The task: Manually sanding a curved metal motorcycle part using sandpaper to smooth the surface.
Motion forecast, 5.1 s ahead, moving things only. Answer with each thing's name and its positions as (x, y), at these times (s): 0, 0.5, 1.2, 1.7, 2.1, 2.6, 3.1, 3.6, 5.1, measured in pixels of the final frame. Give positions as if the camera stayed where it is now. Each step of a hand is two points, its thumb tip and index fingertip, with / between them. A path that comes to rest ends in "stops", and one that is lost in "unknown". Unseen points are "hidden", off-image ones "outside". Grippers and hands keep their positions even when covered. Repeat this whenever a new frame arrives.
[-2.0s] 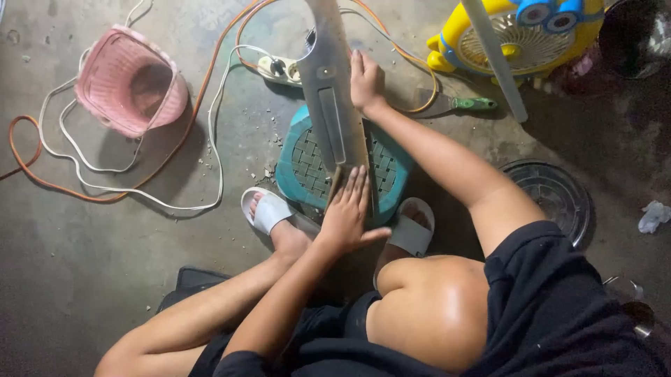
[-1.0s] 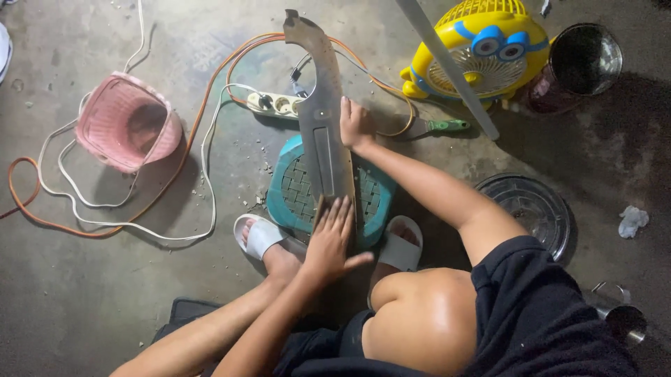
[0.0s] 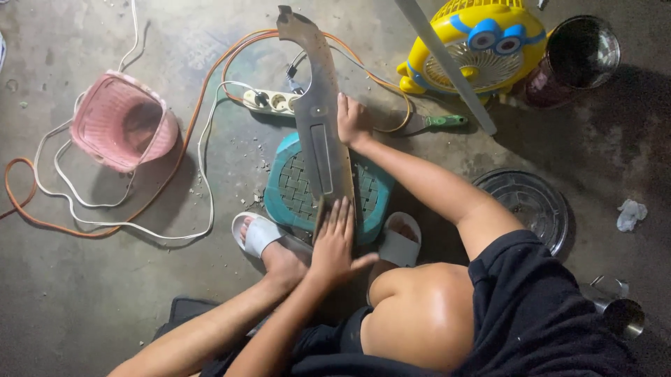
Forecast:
folded brown sandpaper: (328, 212) (327, 203) (326, 180) (327, 185) (328, 190) (329, 205) (329, 192) (328, 184) (329, 181)
left hand: (382, 260)/(351, 207) (383, 247)/(349, 196) (386, 223)/(348, 169) (388, 238)/(350, 176) (385, 245)/(350, 181) (386, 256)/(354, 198) (390, 235)/(353, 182) (386, 219)/(351, 173) (386, 218)/(351, 173)

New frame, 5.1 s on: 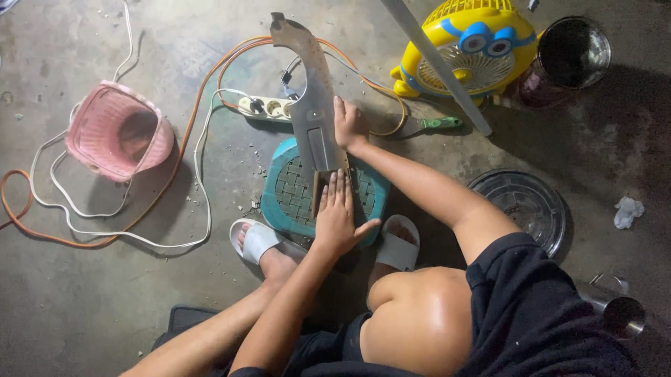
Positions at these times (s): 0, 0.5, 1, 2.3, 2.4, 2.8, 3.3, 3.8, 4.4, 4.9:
folded brown sandpaper: (325, 187) (327, 188) (326, 189) (327, 225) (333, 219) (330, 220) (333, 218) stops
left hand: (382, 223)/(347, 179) (385, 223)/(350, 179) (384, 224)/(348, 179) (383, 267)/(351, 217) (389, 258)/(356, 210) (385, 262)/(353, 212) (388, 261)/(356, 212) (389, 262)/(357, 211) (387, 254)/(354, 206) (391, 253)/(358, 207)

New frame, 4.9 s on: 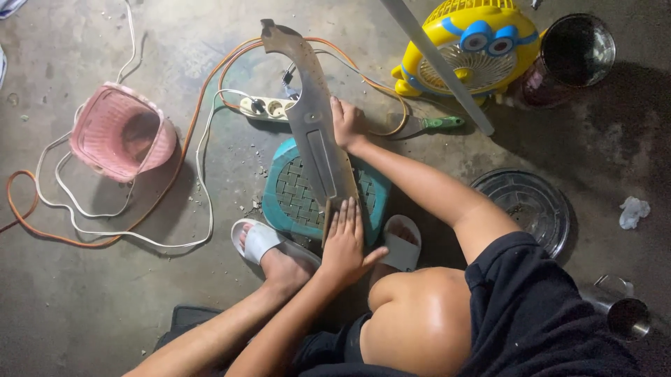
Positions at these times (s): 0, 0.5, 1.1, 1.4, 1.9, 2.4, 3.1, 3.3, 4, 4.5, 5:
long curved metal chain guard: (315, 127) (316, 125) (323, 117) (325, 116) (324, 114) (325, 112) (323, 117) (322, 117) (321, 119) stops
folded brown sandpaper: (334, 215) (330, 207) (318, 194) (319, 207) (317, 195) (315, 176) (317, 193) (319, 164) (319, 192) stops
left hand: (391, 253)/(357, 206) (385, 245)/(353, 199) (364, 233)/(341, 189) (362, 251)/(341, 201) (359, 242)/(341, 189) (365, 228)/(339, 170) (365, 232)/(343, 185) (369, 193)/(344, 153) (364, 231)/(343, 188) stops
right hand: (334, 95)/(334, 116) (336, 94)/(335, 116) (349, 91)/(346, 106) (352, 92)/(349, 106) (353, 92)/(349, 107) (354, 92)/(349, 108) (349, 90)/(343, 107) (347, 91)/(343, 110) (346, 94)/(340, 115) stops

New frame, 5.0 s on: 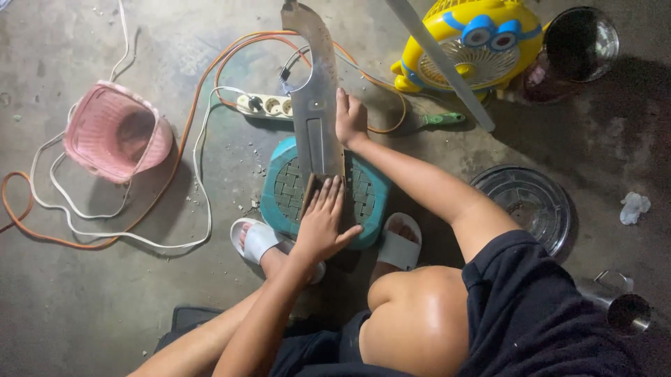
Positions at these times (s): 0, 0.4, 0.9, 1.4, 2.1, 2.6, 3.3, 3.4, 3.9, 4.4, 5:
folded brown sandpaper: (317, 191) (316, 177) (317, 176) (318, 174) (317, 181) (318, 185) (316, 164) (317, 165) (316, 156) stops
left hand: (366, 228)/(342, 184) (363, 209)/(340, 170) (366, 208)/(341, 168) (368, 208)/(341, 167) (366, 219)/(341, 175) (367, 222)/(341, 178) (370, 198)/(341, 157) (370, 199)/(341, 158) (369, 187)/(339, 148) stops

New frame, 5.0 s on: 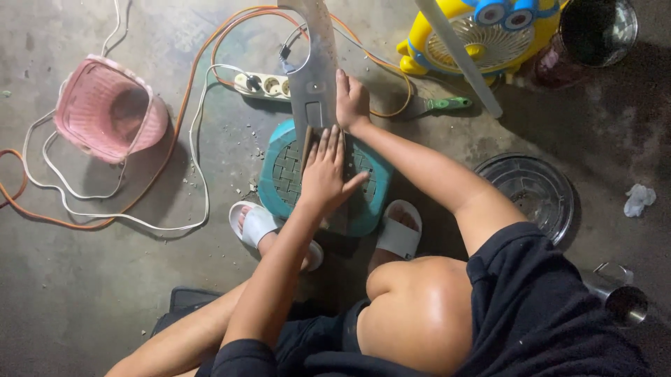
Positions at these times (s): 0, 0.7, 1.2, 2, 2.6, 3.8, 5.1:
folded brown sandpaper: (316, 142) (318, 146) (319, 172) (314, 149) (315, 148) (315, 151) (314, 208)
left hand: (368, 174)/(337, 132) (370, 181)/(341, 136) (371, 211)/(342, 164) (363, 184)/(338, 141) (365, 182)/(339, 137) (366, 190)/(339, 142) (361, 259)/(339, 203)

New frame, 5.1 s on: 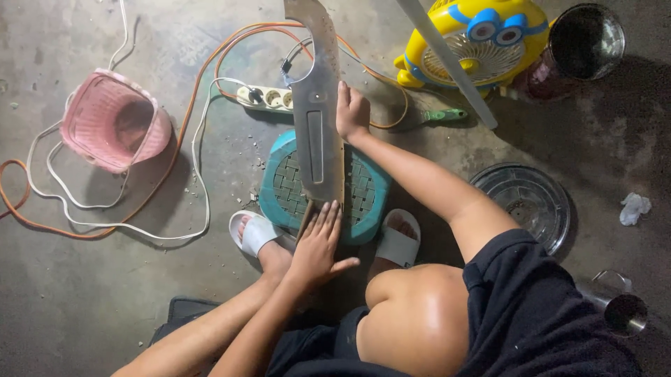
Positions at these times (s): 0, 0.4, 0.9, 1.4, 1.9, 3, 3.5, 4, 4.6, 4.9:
folded brown sandpaper: (315, 216) (315, 186) (318, 176) (318, 185) (318, 199) (318, 197) (320, 199) (321, 204) (320, 196) (320, 191)
left hand: (361, 267)/(340, 211) (366, 229)/(340, 180) (370, 214)/(342, 168) (371, 231)/(341, 177) (378, 254)/(342, 189) (378, 247)/(343, 187) (376, 248)/(345, 191) (371, 251)/(344, 197) (372, 238)/(344, 189) (373, 236)/(344, 185)

